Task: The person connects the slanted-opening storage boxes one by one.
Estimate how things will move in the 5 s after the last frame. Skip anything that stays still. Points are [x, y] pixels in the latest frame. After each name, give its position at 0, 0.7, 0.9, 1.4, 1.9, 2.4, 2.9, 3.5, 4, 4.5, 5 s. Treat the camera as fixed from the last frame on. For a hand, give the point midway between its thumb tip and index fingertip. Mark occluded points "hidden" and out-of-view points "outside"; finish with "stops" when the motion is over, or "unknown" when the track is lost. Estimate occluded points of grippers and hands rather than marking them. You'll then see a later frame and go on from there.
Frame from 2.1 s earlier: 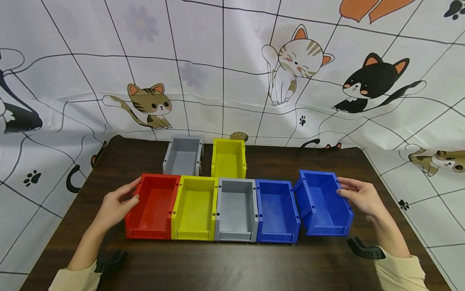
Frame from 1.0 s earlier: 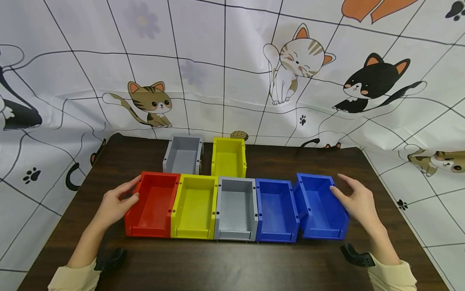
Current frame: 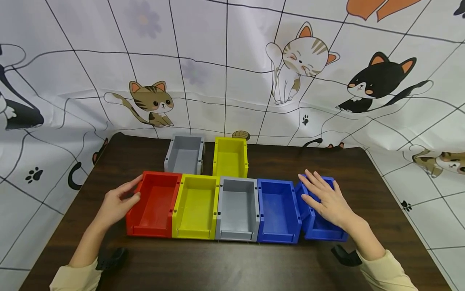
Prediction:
yellow storage box: [230, 158] [230, 158] [230, 158] [230, 158] [230, 158] [230, 158] [230, 158] [230, 158] [231, 158] [239, 157] [256, 155]

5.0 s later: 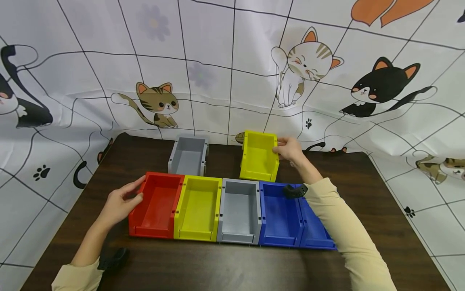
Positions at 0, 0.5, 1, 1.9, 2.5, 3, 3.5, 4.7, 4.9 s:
yellow storage box: [259, 157] [288, 154] [316, 161] [361, 194] [371, 209] [368, 211] [366, 213] [363, 215] [363, 215]
right hand: [272, 145] [301, 142] [328, 148] [372, 178] [377, 192] unknown

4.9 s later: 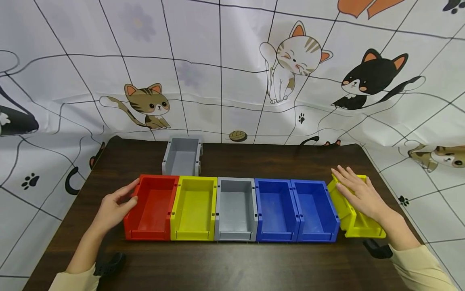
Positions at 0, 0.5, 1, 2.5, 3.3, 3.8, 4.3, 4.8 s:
blue storage box: [315, 211] [315, 211] [315, 211] [304, 208] [290, 209] stops
yellow storage box: [356, 208] [355, 207] [352, 207] [339, 210] [322, 215] stops
row of connected red, yellow, gray and blue boxes: [211, 209] [211, 209] [211, 209] [201, 209] [185, 210] stops
left hand: [137, 187] [137, 187] [136, 188] [125, 190] [116, 190] [111, 191] [108, 191] [107, 192]
right hand: [330, 177] [330, 178] [327, 182] [310, 176] [260, 140] [230, 136] [208, 141] [197, 147]

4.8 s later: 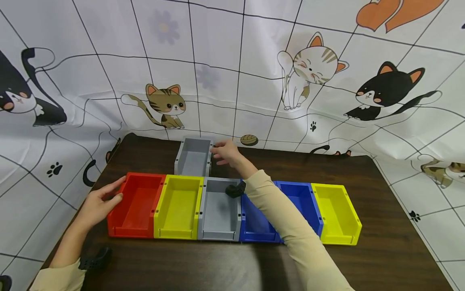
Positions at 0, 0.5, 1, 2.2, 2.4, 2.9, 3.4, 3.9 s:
gray storage box: [194, 157] [194, 157] [195, 158] [234, 146] [243, 145] [272, 148] [307, 157] [344, 168]
right hand: [210, 148] [208, 150] [208, 153] [249, 135] [258, 135] [288, 138] [321, 147] [357, 157]

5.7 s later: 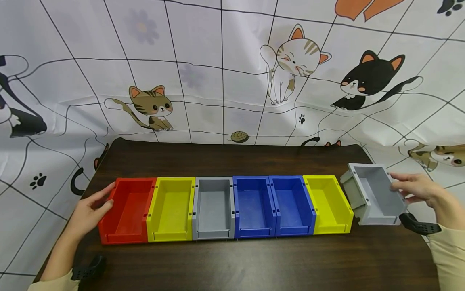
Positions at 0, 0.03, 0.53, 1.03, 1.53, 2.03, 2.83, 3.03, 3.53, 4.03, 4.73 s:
gray storage box: hidden hidden [371, 193] [371, 195] [371, 197] [371, 197] [368, 199] [367, 200] [367, 201] [366, 201] [364, 205]

